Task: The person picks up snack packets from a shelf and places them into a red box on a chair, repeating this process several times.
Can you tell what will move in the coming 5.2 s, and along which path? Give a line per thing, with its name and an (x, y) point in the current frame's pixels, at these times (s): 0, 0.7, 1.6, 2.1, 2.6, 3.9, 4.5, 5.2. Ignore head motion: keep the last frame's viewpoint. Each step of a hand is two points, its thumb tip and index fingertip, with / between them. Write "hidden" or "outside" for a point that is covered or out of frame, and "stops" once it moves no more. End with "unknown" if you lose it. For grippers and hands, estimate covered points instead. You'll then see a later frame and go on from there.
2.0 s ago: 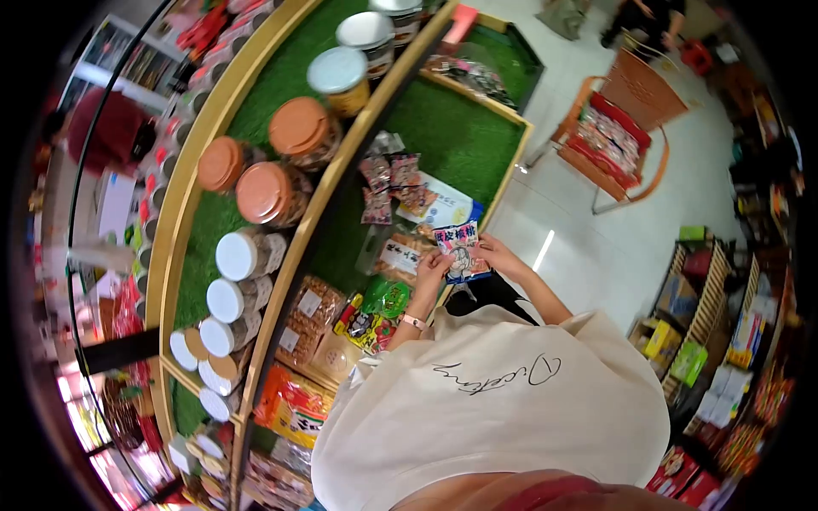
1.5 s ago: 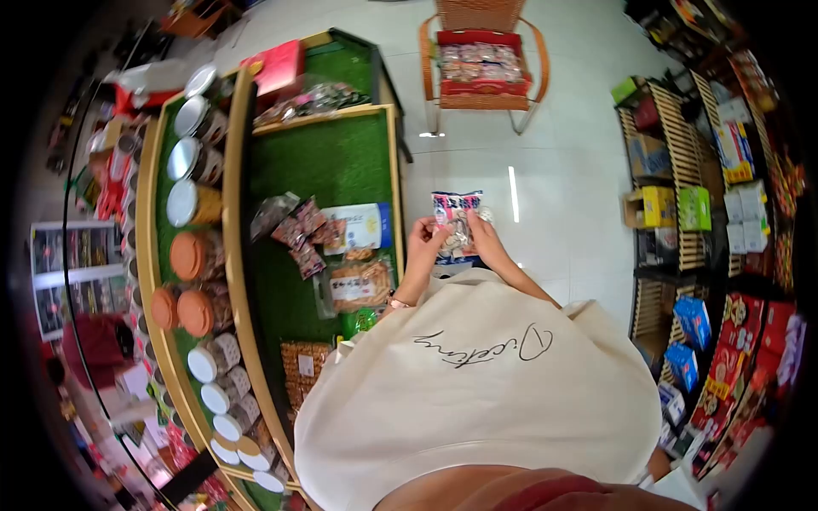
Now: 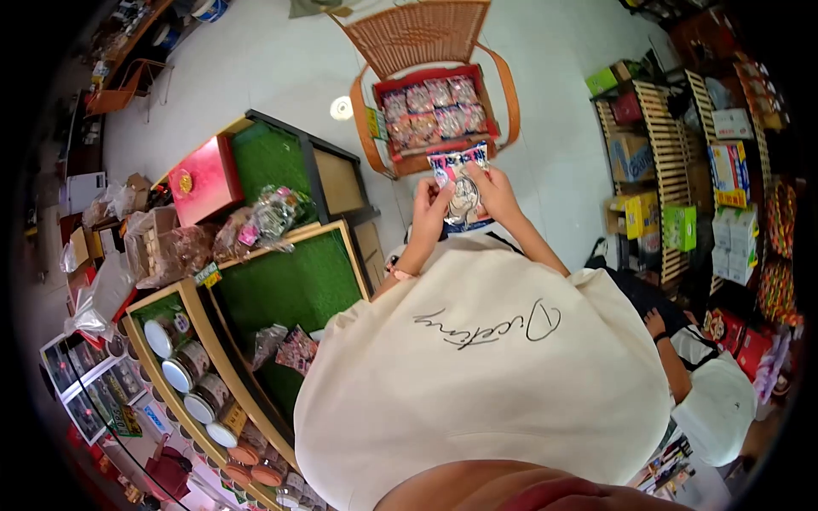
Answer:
pink and navy walnut packet: (461, 188) (428, 127) (445, 113) (458, 102) (462, 91) stops
left hand: (450, 185)/(446, 187) (415, 114)/(416, 116) (441, 104)/(436, 109) (454, 97)/(450, 101) (459, 84)/(456, 88) (421, 234)/(423, 233) (446, 354)/(446, 349) (454, 363)/(456, 359)
right hand: (470, 166)/(462, 175) (427, 108)/(430, 111) (448, 103)/(452, 101) (466, 97)/(472, 90) (464, 87)/(464, 71) (451, 157)/(448, 157) (442, 254)/(439, 255) (400, 326)/(399, 327)

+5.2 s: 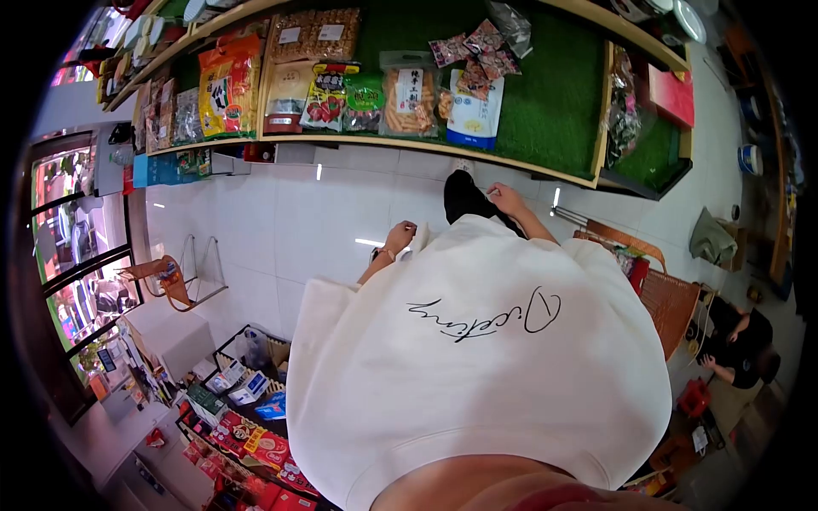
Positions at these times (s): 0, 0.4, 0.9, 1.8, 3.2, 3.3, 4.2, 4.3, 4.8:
pink and navy walnut packet: (498, 63) (498, 63) (504, 64) (486, 121) (590, 368) (593, 376) (642, 352) (638, 347) (626, 342)
left hand: (415, 227)/(414, 228) (431, 134)/(433, 136) (499, 61)/(498, 44) (481, 127)/(479, 124) (571, 344)/(573, 337) (575, 351)/(574, 344) (612, 330)/(609, 322) (606, 325)/(603, 317) (591, 320)/(593, 311)
right hand: (494, 196)/(490, 192) (487, 109)/(485, 110) (505, 71)/(503, 70) (486, 133)/(483, 135) (584, 355)/(580, 350) (582, 359)/(579, 357) (607, 342)/(604, 344) (604, 335)/(603, 336) (595, 322)/(591, 322)

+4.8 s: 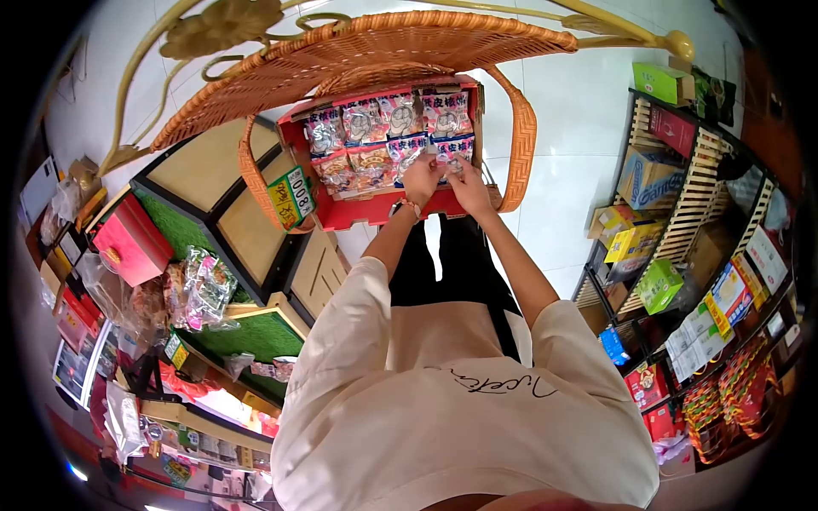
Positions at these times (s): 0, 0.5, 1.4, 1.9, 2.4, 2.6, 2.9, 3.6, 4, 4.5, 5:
orange and red snack packet: (288, 371) (288, 371) (288, 371) (288, 371) (288, 371) (288, 371) (288, 371) (299, 381) (324, 404) (336, 433) (375, 436)
left hand: (448, 169)/(433, 162) (442, 167)/(425, 154) (418, 375)/(420, 369) (452, 381)/(454, 375) (409, 390)/(411, 384) (382, 392)/(385, 387) (322, 394)/(321, 389) (303, 386)/(304, 382) (326, 408)/(326, 406) (328, 434)/(328, 430) (369, 441)/(368, 431)
right hand: (447, 172)/(455, 157) (457, 181)/(459, 169) outside outside outside outside (291, 427)/(288, 422) (299, 388)/(296, 378) (317, 410)/(320, 396) (335, 438)/(332, 428) (380, 444)/(376, 432)

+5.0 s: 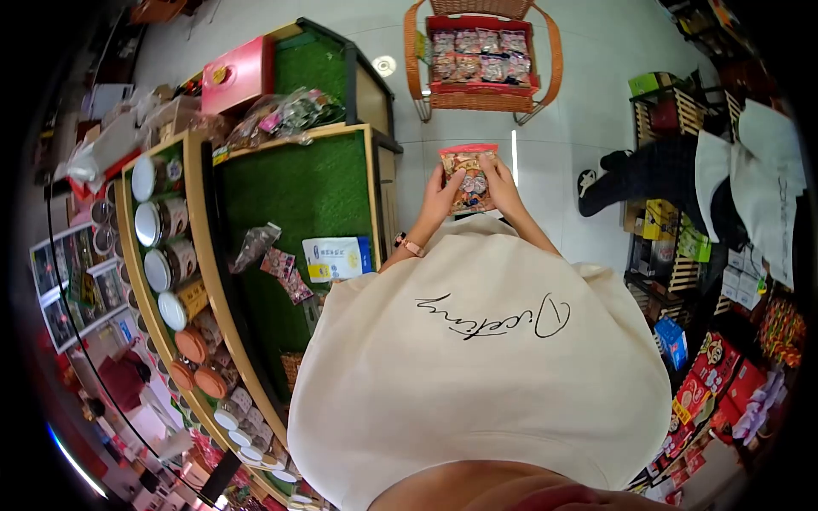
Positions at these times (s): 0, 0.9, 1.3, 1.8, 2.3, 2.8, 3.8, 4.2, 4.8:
orange and red snack packet: (469, 178) (485, 47) (488, 40) (489, 55) (487, 64) (491, 68) stops
left hand: (462, 172)/(461, 164) (485, 34)/(484, 37) (486, 31)/(485, 33) (486, 51)/(482, 56) (488, 61)/(482, 62) (489, 72)/(480, 72) (461, 125)/(460, 129) (477, 150)/(474, 153) (489, 322)/(489, 318)
right hand: (483, 158)/(473, 160) (495, 36)/(495, 41) (500, 33)/(501, 36) (503, 51)/(503, 52) (494, 55)/(491, 48) (499, 53)/(497, 49) (531, 71)/(533, 74) (495, 89)/(497, 90) (452, 171)/(450, 168)

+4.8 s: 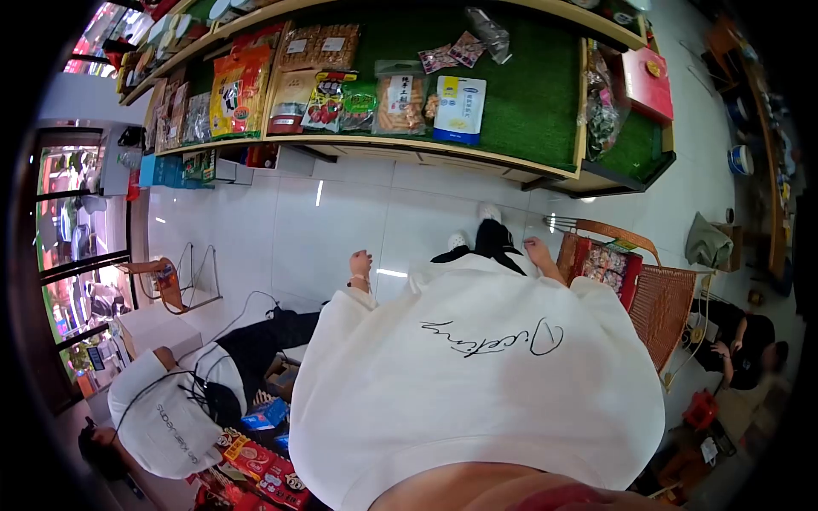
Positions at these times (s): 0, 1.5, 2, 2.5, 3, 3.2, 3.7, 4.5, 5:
pink and navy walnut packet: (437, 59) (421, 71) (368, 131) (440, 214) (496, 308) (517, 337) (561, 341) (607, 296) (608, 300)
left hand: (366, 249)/(369, 250) (413, 74)/(416, 76) (362, 128)/(367, 131) (427, 213)/(428, 209) (485, 310)/(483, 307) (510, 341)/(508, 337) (563, 346)/(563, 339) (618, 304)/(616, 299) (613, 302)/(613, 293)
right hand: (525, 242)/(526, 240) (413, 60)/(428, 60) (365, 112)/(378, 118) (441, 216)/(439, 216) (503, 323)/(500, 315) (523, 352)/(520, 344) (570, 355)/(567, 350) (604, 306)/(602, 307) (606, 312)/(607, 312)

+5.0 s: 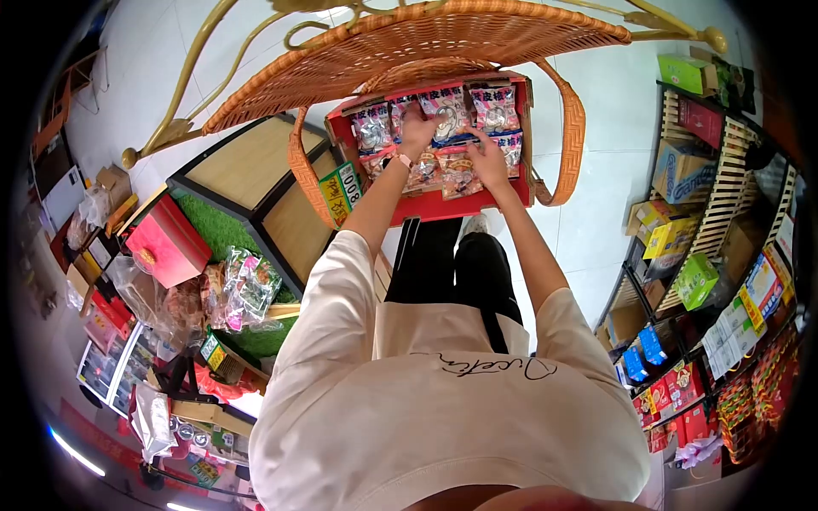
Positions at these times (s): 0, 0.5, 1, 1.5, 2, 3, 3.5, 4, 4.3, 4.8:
pink and navy walnut packet: (304, 368) (304, 368) (304, 368) (304, 368) (304, 368) (304, 368) (304, 368) (304, 368) (309, 368) (328, 390)
left hand: (444, 114)/(428, 111) (454, 112)/(430, 110) (458, 114)/(430, 107) (424, 262)/(416, 256) (466, 345)/(462, 338) (488, 393)/(490, 388) (450, 398)/(448, 394) (354, 398)/(354, 395) (315, 380)/(314, 374) (335, 401)/(333, 397)
right hand: (469, 144)/(469, 130) (475, 144)/(474, 134) (492, 154)/(488, 146) (544, 223)/(544, 218) (580, 251)/(579, 245) (455, 360)/(454, 353) (435, 351)/(437, 345) (327, 386)/(325, 380) (305, 371)/(298, 364) (341, 396)/(338, 393)

